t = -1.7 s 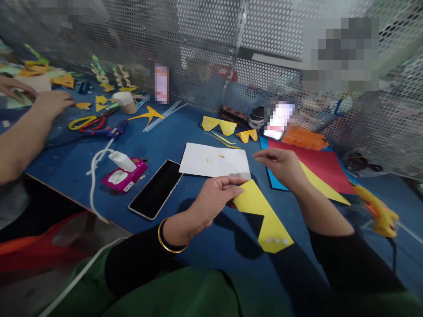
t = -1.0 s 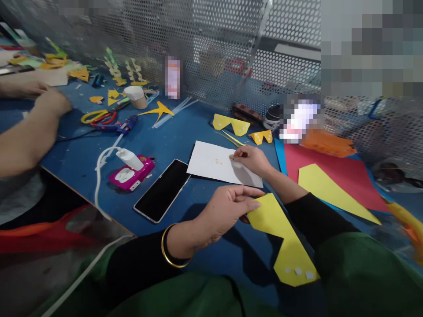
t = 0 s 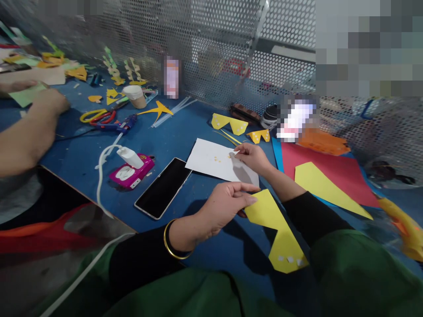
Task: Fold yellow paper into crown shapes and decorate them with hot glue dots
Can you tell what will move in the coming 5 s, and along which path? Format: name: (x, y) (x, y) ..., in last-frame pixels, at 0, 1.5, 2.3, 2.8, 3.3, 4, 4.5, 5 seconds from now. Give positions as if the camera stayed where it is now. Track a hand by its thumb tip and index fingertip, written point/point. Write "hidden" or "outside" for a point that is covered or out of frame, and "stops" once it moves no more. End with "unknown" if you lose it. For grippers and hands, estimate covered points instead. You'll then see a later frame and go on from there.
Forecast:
yellow glasses-shaped paper cutout: (278, 225) (301, 207) (289, 209) (280, 205) (280, 205) (286, 209) (291, 212) (287, 215)
tiny white paper square: (234, 153) (295, 192) hidden hidden hidden hidden (283, 200) (280, 200)
left hand: (257, 199)/(261, 190) (275, 193)/(267, 187) (277, 199)/(278, 202) (274, 198)/(274, 200) (275, 198)/(274, 200) (281, 203)/(280, 204) (281, 202)/(272, 202) (274, 201)/(275, 192)
right hand: (235, 156)/(235, 155) (294, 195)/(293, 199) (291, 198)/(286, 200) (283, 202)/(275, 199) (285, 205)/(275, 200) (285, 201)/(285, 208) (290, 200)/(289, 206) (288, 200)/(287, 206)

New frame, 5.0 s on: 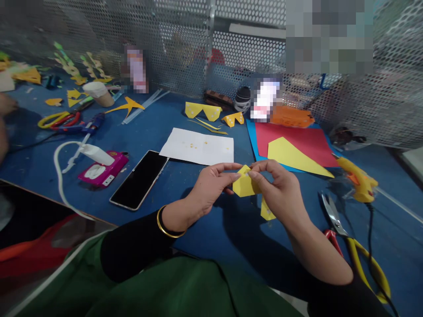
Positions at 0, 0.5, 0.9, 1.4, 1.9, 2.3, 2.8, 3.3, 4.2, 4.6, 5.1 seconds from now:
yellow glasses-shaped paper cutout: (252, 185) (251, 186) (251, 186) (252, 186) (251, 188) (251, 189) (251, 190) (251, 191) (258, 187) (262, 177) (255, 165)
tiny white paper square: (246, 173) (245, 172) (244, 171) (243, 171) (242, 172) (242, 173) (243, 174) (243, 176) (248, 170) (238, 163) (229, 153)
left hand: (241, 174)/(243, 167) (240, 174)/(241, 168) (241, 175)/(242, 168) (241, 173)/(240, 167) (240, 173)/(238, 168) (240, 174)/(238, 169) (243, 174)/(239, 168) (244, 175)/(238, 169) (248, 184)/(249, 185) (244, 176)/(244, 178) (236, 167)/(237, 166)
right hand: (252, 171)/(253, 176) (251, 170)/(252, 175) (249, 170)/(252, 174) (253, 172)/(251, 170) (251, 175)/(248, 171) (250, 175)/(248, 171) (250, 175)/(248, 171) (248, 177)/(246, 173) (256, 172)/(254, 168) (299, 154)/(298, 149) unknown

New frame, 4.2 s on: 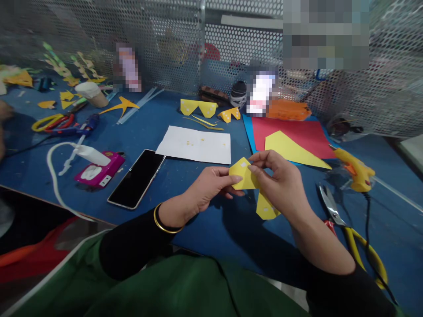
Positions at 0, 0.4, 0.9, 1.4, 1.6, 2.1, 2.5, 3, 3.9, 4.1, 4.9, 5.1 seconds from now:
yellow glasses-shaped paper cutout: (254, 181) (258, 171) (251, 159) (251, 161) (250, 159) (249, 158) (244, 156) (246, 157) stops
yellow hot glue gun: (356, 169) (356, 169) (359, 168) (361, 168) (397, 145) (328, 154) (272, 179) (262, 180) stops
tiny white paper square: (244, 165) (234, 158) (224, 149) (226, 149) (225, 148) (225, 148) (226, 147) stops
left hand: (245, 178)/(245, 179) (240, 171)/(241, 173) (232, 162)/(233, 162) (232, 164)/(232, 164) (231, 162)/(232, 163) (233, 162)/(235, 163) (234, 166)/(237, 162) stops
right hand: (252, 166)/(250, 163) (294, 147)/(293, 142) unknown

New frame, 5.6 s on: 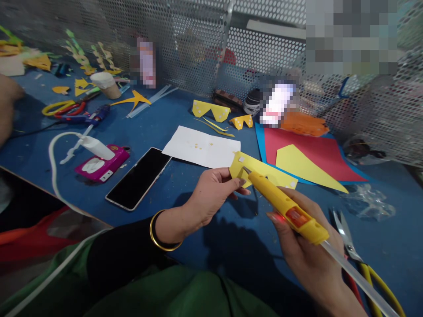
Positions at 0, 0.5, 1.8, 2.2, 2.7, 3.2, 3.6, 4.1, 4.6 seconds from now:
yellow hot glue gun: (288, 208) (288, 208) (287, 208) (289, 209) (287, 211) (290, 212) (308, 216) (302, 210) (293, 208)
right hand: (271, 211)/(279, 191) (271, 213)/(281, 189) (271, 213)/(279, 190) (271, 213)/(284, 189) (272, 214)/(280, 193) (273, 215)/(283, 193) (281, 216)/(287, 198) (281, 216)/(285, 195) (275, 214)/(281, 193)

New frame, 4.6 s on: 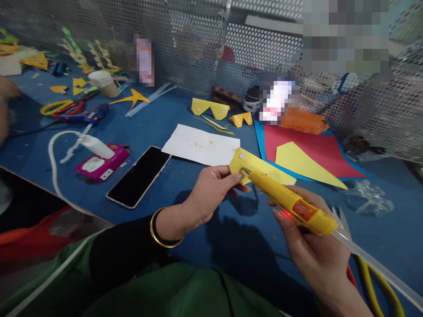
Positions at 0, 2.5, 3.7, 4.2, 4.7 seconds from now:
yellow glasses-shaped paper cutout: (260, 170) (267, 183) (269, 187) (267, 185) (266, 188)
yellow hot glue gun: (291, 203) hidden (379, 195) stops
tiny white paper square: (242, 156) (245, 164) (245, 166) (248, 166) (253, 170)
tiny white paper square: hidden hidden (231, 151) (291, 154) (266, 183)
left hand: (247, 174)/(251, 174) (249, 182)/(254, 183) (247, 184)/(253, 187) (247, 184)/(254, 187) (252, 188)/(256, 192)

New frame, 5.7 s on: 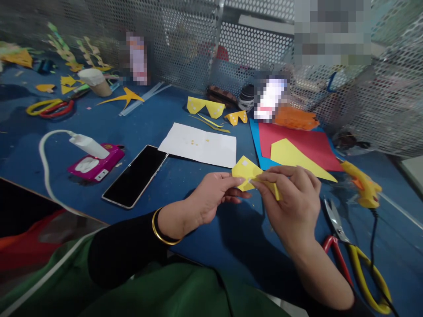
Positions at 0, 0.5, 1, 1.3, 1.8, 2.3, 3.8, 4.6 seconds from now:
yellow glasses-shaped paper cutout: (255, 176) (256, 175) (259, 177) (258, 177) (258, 178) (262, 183) (266, 184) (268, 179)
tiny white paper square: (245, 163) (247, 164) (251, 167) (252, 168) (253, 169) (253, 169) (256, 169) (247, 162)
tiny white paper square: (249, 180) (249, 181) (253, 178) (251, 178) (252, 178) (251, 177) (254, 177) (246, 170)
left hand: (246, 179)/(250, 181) (247, 180)/(251, 183) (250, 185)/(255, 188) (250, 186)/(255, 190) (251, 187)/(255, 193) (254, 186)/(254, 187) (254, 188)/(251, 186) (251, 183)/(252, 184)
right hand: (259, 179)/(258, 179) (256, 180)/(257, 182) (260, 178)/(258, 181) (258, 178)/(256, 180) (258, 177)/(260, 177) (269, 177)/(267, 170) (272, 177)/(270, 168) (334, 166)/(333, 162)

